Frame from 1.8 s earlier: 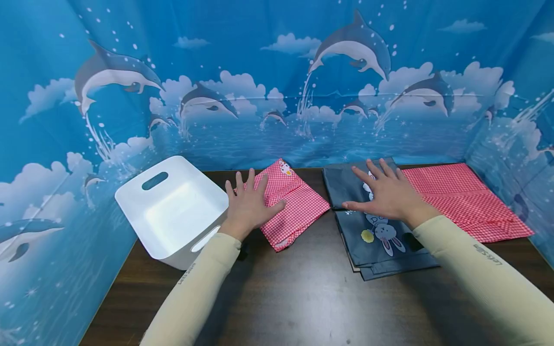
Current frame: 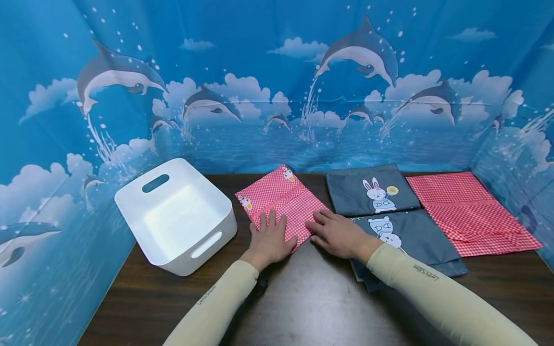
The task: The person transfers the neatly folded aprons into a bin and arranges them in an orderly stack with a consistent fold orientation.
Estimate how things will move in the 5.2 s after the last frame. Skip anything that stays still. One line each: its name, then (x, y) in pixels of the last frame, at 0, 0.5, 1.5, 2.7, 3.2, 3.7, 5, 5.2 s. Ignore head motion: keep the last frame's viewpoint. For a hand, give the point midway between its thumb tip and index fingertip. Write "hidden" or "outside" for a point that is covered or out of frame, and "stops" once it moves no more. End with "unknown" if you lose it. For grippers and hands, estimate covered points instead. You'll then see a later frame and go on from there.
red gingham folded apron: (284, 207) (285, 217) (289, 224) stops
left hand: (284, 227) (283, 241) (268, 228) (265, 229) (266, 231) (266, 231) (263, 221) (261, 218)
right hand: (302, 232) (304, 252) (309, 221) (307, 225) stops

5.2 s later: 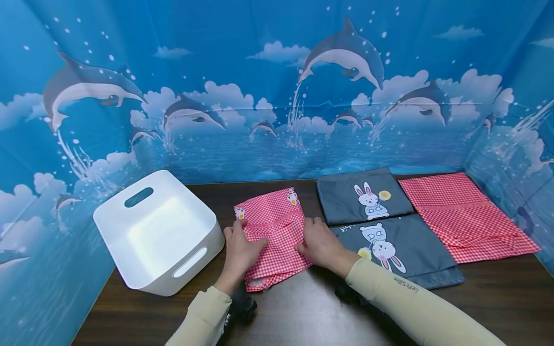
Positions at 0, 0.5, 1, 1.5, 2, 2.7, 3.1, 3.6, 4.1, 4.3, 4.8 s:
red gingham folded apron: (274, 234) (274, 234) (273, 233) (272, 237) (273, 237) (273, 236) (271, 226) (264, 202) (258, 194) (254, 196) (228, 202)
left hand: (249, 229) (246, 229) (245, 232) (246, 241) (245, 243) (246, 243) (245, 230) (234, 203) (225, 191) (221, 191) (193, 198)
right hand: (294, 236) (294, 229) (291, 226) (291, 238) (294, 243) (298, 243) (298, 229) (292, 202) (286, 189) (282, 188) (256, 190)

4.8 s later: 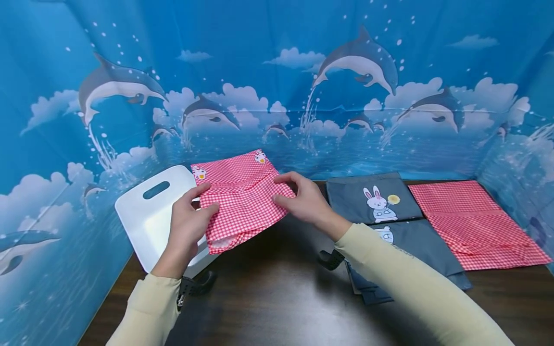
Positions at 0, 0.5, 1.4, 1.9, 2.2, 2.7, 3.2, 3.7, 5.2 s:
red gingham folded apron: (241, 198) (212, 203) (175, 218) (170, 215) (170, 209) stops
left hand: (208, 193) (174, 203) (131, 221) (128, 221) (127, 217) (126, 221) stops
right hand: (268, 188) (239, 201) (206, 216) (203, 210) (201, 205) stops

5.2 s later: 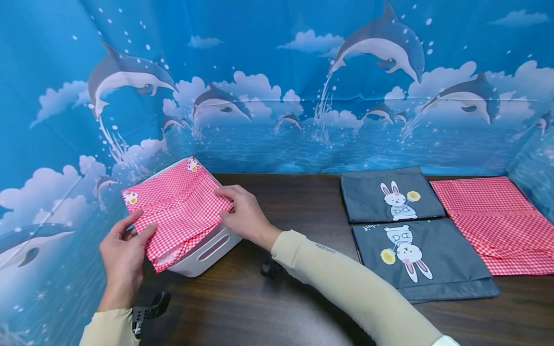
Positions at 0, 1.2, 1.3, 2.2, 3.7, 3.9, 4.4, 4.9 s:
red gingham folded apron: (177, 210) (189, 217) stops
gray folded apron with bunny print: (418, 257) (418, 257) (418, 257) (416, 255) (354, 286) (330, 294) (322, 292) (322, 291)
left hand: (140, 216) (203, 208) (216, 208) (238, 213) (238, 214) (239, 214) (257, 218) (308, 262)
right hand: (210, 201) (278, 196) (289, 199) (377, 233) (315, 278) (294, 294) (308, 275) (344, 271)

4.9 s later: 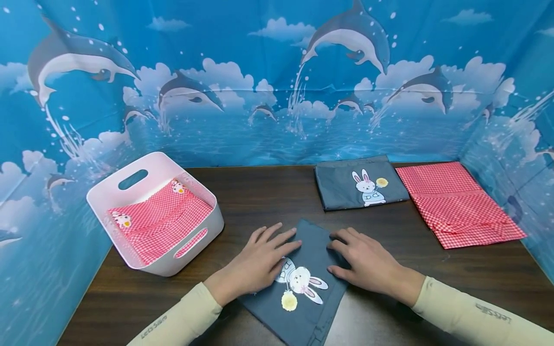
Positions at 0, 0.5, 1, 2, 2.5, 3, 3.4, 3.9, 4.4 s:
gray folded apron with bunny print: (301, 280) (301, 277) (301, 275) (301, 267) (297, 242) stops
left hand: (287, 253) (286, 263) (276, 270) (278, 277) (274, 253) (273, 250) (265, 243) (269, 245) (268, 238)
right hand: (321, 259) (315, 249) (320, 271) (316, 264) (309, 239) (310, 238) (325, 236) (318, 239) (316, 239)

